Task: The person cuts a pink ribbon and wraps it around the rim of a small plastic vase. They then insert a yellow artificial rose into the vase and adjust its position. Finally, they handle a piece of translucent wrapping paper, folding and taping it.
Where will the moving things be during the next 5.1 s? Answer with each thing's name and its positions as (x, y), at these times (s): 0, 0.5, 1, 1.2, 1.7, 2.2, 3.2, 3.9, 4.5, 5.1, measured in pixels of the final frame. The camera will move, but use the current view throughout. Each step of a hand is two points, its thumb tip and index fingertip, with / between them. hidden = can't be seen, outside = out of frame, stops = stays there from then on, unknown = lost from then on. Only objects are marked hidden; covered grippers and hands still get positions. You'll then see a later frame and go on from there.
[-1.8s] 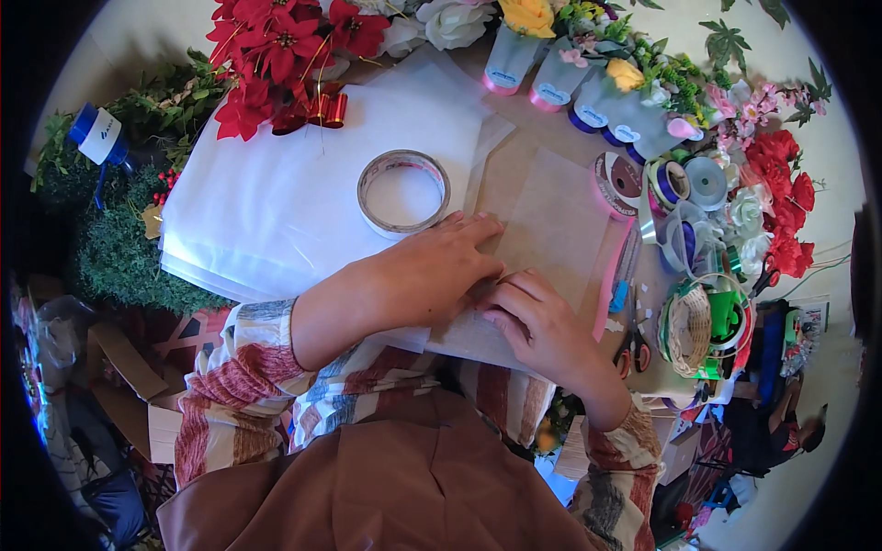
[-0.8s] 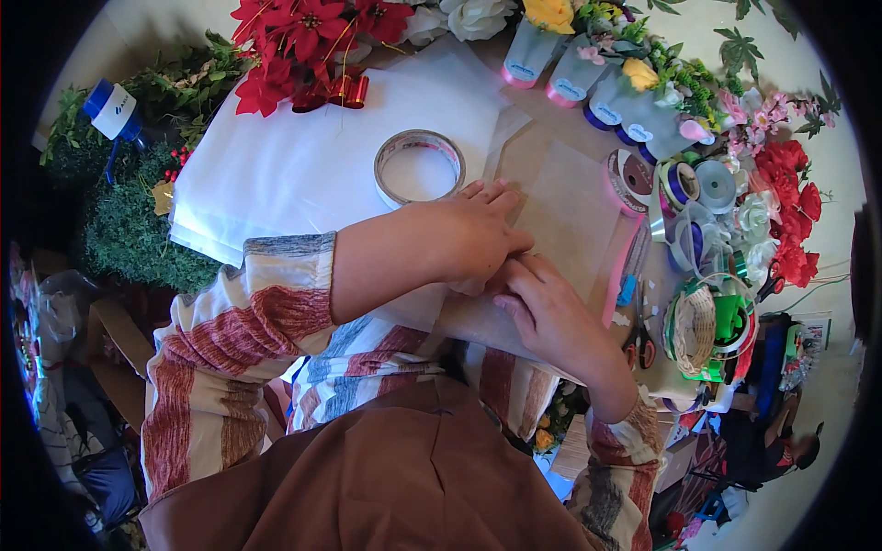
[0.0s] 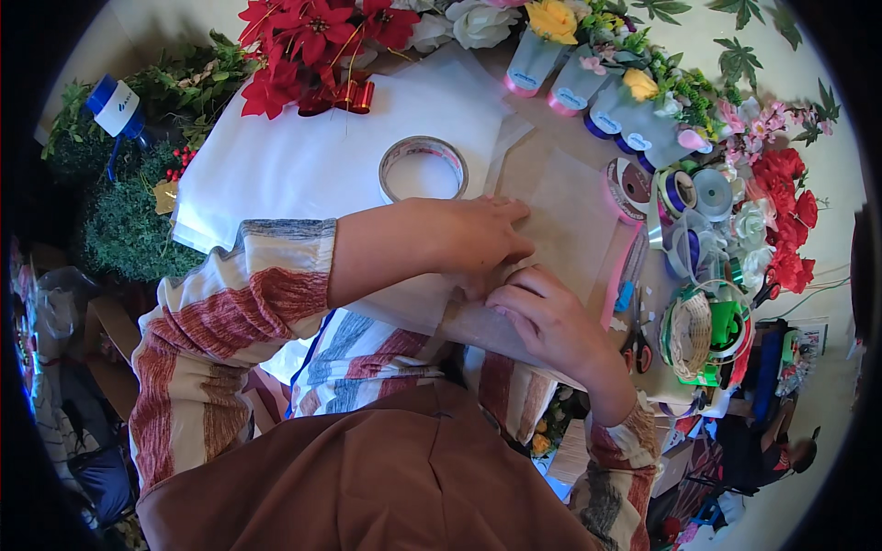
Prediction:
translucent plastic sheet: (557, 242) (557, 241) (547, 270) (545, 271) (543, 274) (539, 277) (536, 275) (533, 271) (517, 268) (518, 268)
left hand: (474, 295)/(508, 261) (479, 269)/(510, 252) (459, 368)/(458, 364) (471, 363)/(479, 360) (478, 376)/(484, 367) (486, 390)/(498, 378) (491, 391)/(497, 380) (489, 387)/(495, 374) stops
right hand: (507, 312)/(494, 303) (503, 312)/(504, 298) (494, 366)/(507, 337) (497, 370)/(507, 351) (502, 380)/(510, 371) (508, 387)/(519, 378) (508, 387)/(521, 383) (508, 384)/(512, 376) (507, 386)/(516, 383) (515, 384)/(516, 375)

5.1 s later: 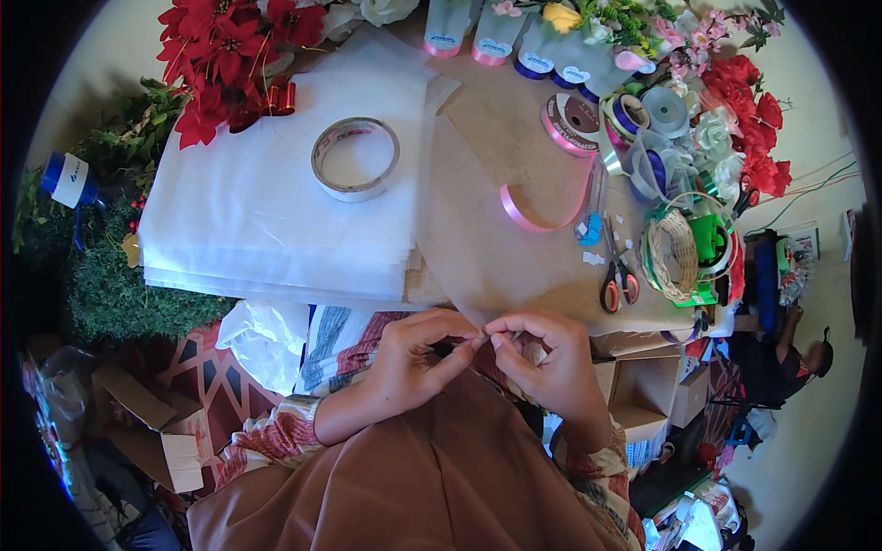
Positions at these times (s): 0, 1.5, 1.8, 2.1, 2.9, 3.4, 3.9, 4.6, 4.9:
translucent plastic sheet: (471, 223) (467, 222) (467, 221) (470, 227) (461, 227) (471, 233) (471, 258) (469, 315) (480, 340)
left hand: (472, 347)/(474, 337) (470, 345)/(471, 335) (466, 341)/(470, 331) (469, 335)/(473, 332) (445, 318)/(443, 320) (448, 324)/(445, 307) (447, 364)/(453, 347) (437, 334)/(442, 285) (461, 324)/(469, 265)
right hand: (497, 341)/(496, 331) (489, 335)/(494, 333) (488, 341)/(492, 335) (499, 339)/(503, 334) (697, 324)/(694, 325) (692, 322)/(693, 318) (638, 328)/(625, 335) (503, 358)/(492, 335) (532, 357)/(529, 319)

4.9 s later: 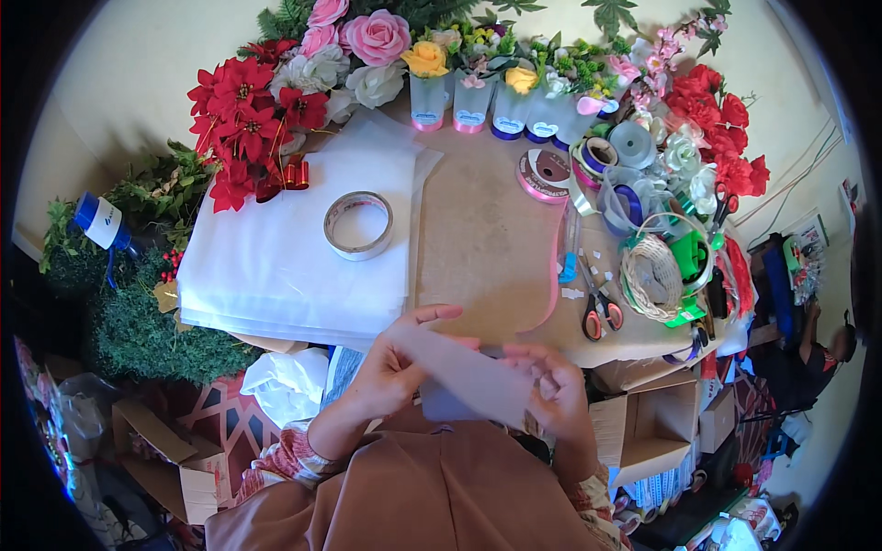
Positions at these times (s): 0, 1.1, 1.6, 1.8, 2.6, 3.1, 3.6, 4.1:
translucent plastic sheet: (466, 369) (468, 334) (420, 257) (419, 254) (452, 270) (475, 275) (490, 277) (517, 321)
left hand: (447, 355)/(453, 307) (430, 330)/(440, 296) (368, 261)/(363, 230) (369, 263)/(363, 232) (411, 284)/(406, 248) (394, 268)/(396, 236) (391, 245)/(414, 235) (417, 274)/(428, 264)
right hand: (514, 382)/(510, 350) (616, 273)/(601, 283) (505, 333)/(500, 295) (512, 332)/(507, 293) (547, 348)/(534, 325) (569, 359)/(559, 355) (583, 355)/(578, 356) (622, 371)/(621, 362)

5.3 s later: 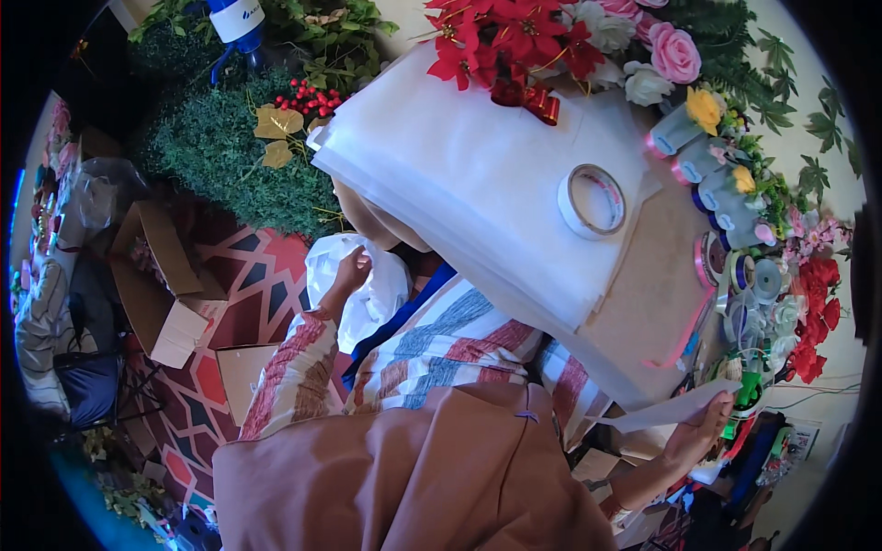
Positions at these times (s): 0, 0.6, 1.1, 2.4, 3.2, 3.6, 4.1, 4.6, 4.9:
translucent plastic sheet: (670, 410) (668, 396) (669, 392) (647, 398) (643, 417) (645, 424) (649, 423) (642, 407) (640, 404)
small white foam cylinder: hidden hidden hidden (363, 277) (649, 329) (651, 352) (646, 348) (648, 334) (648, 331)
left hand: (364, 263)/(361, 251) (367, 309)/(350, 293) (334, 322)/(321, 299) (341, 247)/(380, 260) (629, 350)/(660, 305) (648, 364)/(655, 321) (639, 352)/(646, 313) (639, 338)/(636, 302) (640, 335)/(631, 305)
right hand: (721, 405)/(725, 390) (711, 388)/(712, 377) (711, 383)/(714, 369) (702, 389)/(698, 384) (682, 387)/(677, 382) (657, 383)/(664, 378) (660, 367)/(669, 356) (664, 353)/(672, 341) (663, 347)/(672, 336)

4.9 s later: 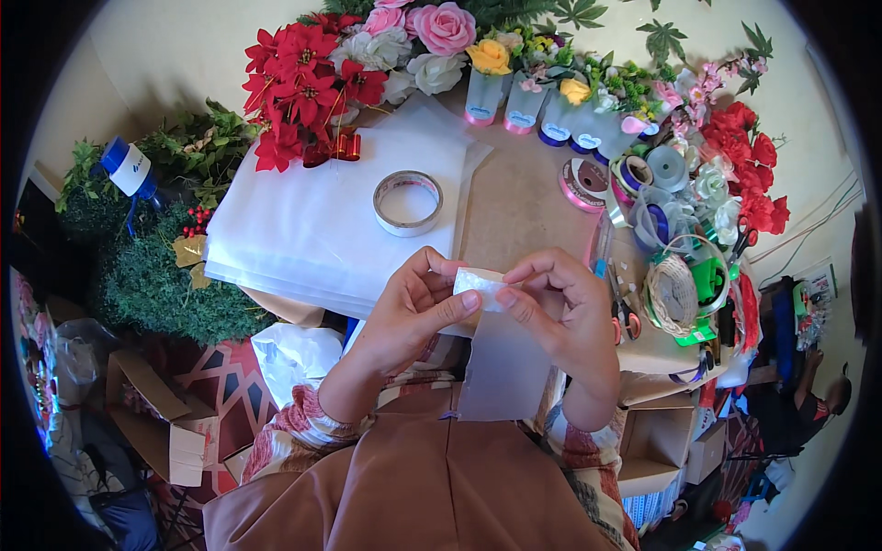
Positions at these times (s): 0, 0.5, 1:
translucent plastic sheet: (510, 361) (523, 355) (564, 309)
small white foam cylinder: (481, 289) (467, 278) (466, 282)
left hand: (471, 296)/(459, 274) (451, 281)/(442, 262) (459, 308)/(455, 254)
right hand: (505, 296)/(512, 280) (515, 293)/(523, 281) (622, 251)/(624, 249)

